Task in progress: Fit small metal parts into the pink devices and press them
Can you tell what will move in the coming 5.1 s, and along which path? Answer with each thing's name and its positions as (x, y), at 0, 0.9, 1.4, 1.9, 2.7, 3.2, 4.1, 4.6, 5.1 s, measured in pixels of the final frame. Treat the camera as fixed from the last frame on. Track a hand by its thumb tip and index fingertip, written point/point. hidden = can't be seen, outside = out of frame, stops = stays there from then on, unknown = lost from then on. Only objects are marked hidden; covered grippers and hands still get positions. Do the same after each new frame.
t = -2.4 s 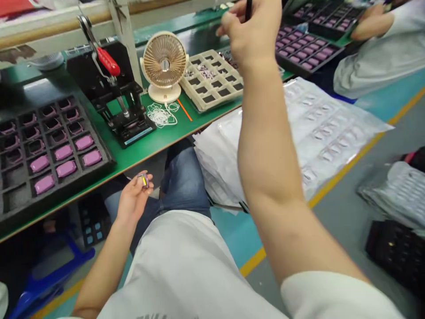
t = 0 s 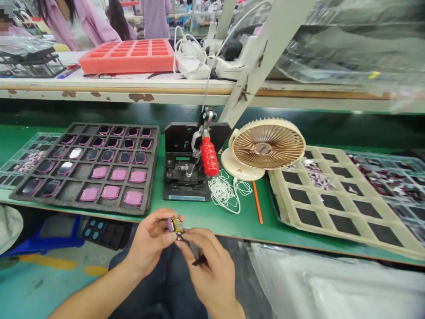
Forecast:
pink device body: (175, 226) (207, 268) (213, 301) outside (195, 274) (185, 264) (182, 252) (192, 240) (192, 208)
pink back cover: hidden hidden hidden outside (210, 270) (189, 264) (183, 249) (193, 238) (192, 208)
black tweezers: (198, 258) hidden hidden outside (234, 293) (211, 318) (191, 274) (213, 246) hidden
red-handled press lever: (209, 157) (209, 157) (209, 157) (209, 157) (209, 157) (209, 157) (209, 157) (209, 157) (201, 146)
left hand: (177, 236)/(172, 218) (213, 274)/(208, 252) unknown
right hand: (183, 241)/(181, 236) outside unknown

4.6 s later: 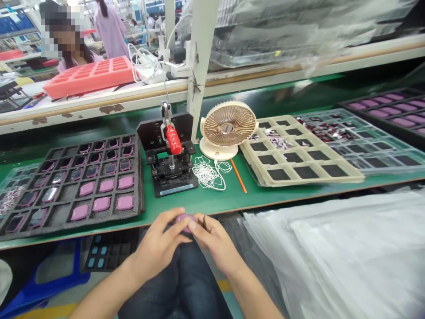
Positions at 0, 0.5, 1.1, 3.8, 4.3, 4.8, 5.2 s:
pink device body: (185, 222) (182, 198) (169, 203) hidden hidden hidden hidden
pink device body: (39, 217) (39, 217) (39, 217) (39, 217) (50, 223) (68, 231) (129, 237)
pink device body: hidden hidden (169, 172) (65, 193) stops
pink back cover: (185, 221) (182, 197) (169, 202) hidden hidden hidden hidden
black tweezers: (204, 222) hidden hidden hidden hidden hidden (158, 251)
red-handled press lever: (173, 139) (165, 134) (176, 139) stops
left hand: (180, 233)/(185, 217) (180, 197)/(186, 194) (165, 206)/(169, 197) (139, 226)/(144, 212) (49, 213)/(45, 209) (54, 227)/(78, 212) (130, 230)/(139, 218)
right hand: (187, 221)/(194, 235) (170, 156)/(157, 142) (178, 179)/(171, 174) unknown

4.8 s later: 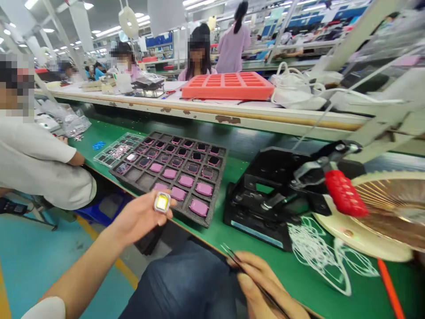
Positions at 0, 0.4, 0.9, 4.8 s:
pink device body: (162, 202) (200, 246) (201, 248) (249, 243)
black tweezers: hidden (238, 293) (241, 314) (291, 312)
left hand: (156, 193)/(167, 191) (208, 242)/(209, 233) (210, 245)/(210, 228) (240, 233)/(236, 220)

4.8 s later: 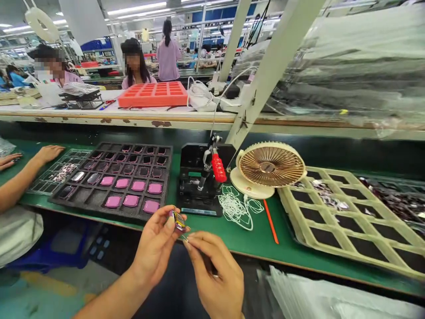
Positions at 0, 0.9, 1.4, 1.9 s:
pink device body: (178, 221) (169, 224) (158, 228) (145, 233)
black tweezers: (205, 257) hidden hidden (168, 258)
left hand: (172, 216)/(171, 206) (172, 230)/(168, 216) unknown

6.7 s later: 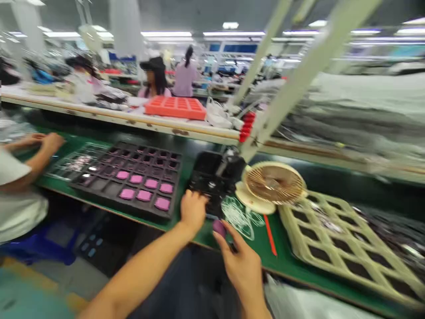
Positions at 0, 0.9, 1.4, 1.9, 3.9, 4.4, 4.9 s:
pink device body: (218, 228) (216, 228) (111, 182) hidden (118, 187) stops
pink device body: hidden hidden hidden (201, 229) (187, 257) (186, 244) (183, 245)
pink back cover: (218, 227) (216, 227) (111, 181) hidden (118, 186) stops
pink back cover: hidden hidden hidden hidden hidden (203, 245) (187, 246)
black tweezers: (232, 246) (236, 250) outside outside hidden (224, 275) (211, 283)
left hand: (206, 203)/(210, 201) (208, 207)/(210, 203) (209, 202)/(211, 198) (204, 233)/(201, 216) (181, 260)/(186, 246) (183, 243)/(185, 232) (186, 260)/(183, 235)
right hand: (221, 238)/(224, 226) (211, 232)/(215, 223) (111, 188)/(114, 184) outside unknown

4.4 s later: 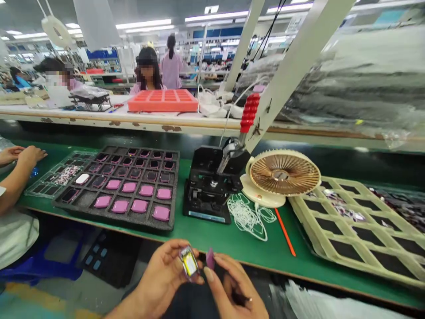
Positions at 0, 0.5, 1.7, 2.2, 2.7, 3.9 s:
pink device body: (189, 263) (186, 267) (197, 273) (212, 277) (217, 256) hidden
pink back cover: (210, 260) (191, 267) (198, 270) (212, 275) (217, 256) hidden
black tweezers: (239, 297) (225, 315) (217, 312) (229, 289) (239, 271) (253, 90)
red-handled press lever: (250, 113) (250, 113) (250, 113) (250, 113) (250, 113) (241, 115)
left hand: (185, 264)/(188, 247) (192, 287)/(185, 253) (193, 265)/(192, 254) (207, 265)/(207, 261) (207, 251)/(223, 247) (218, 221)/(218, 206)
right hand: (207, 273)/(211, 263) (196, 285)/(192, 272) (200, 283)/(198, 291) (217, 289)/(214, 293) (228, 250)/(228, 275) (246, 71)/(237, 105)

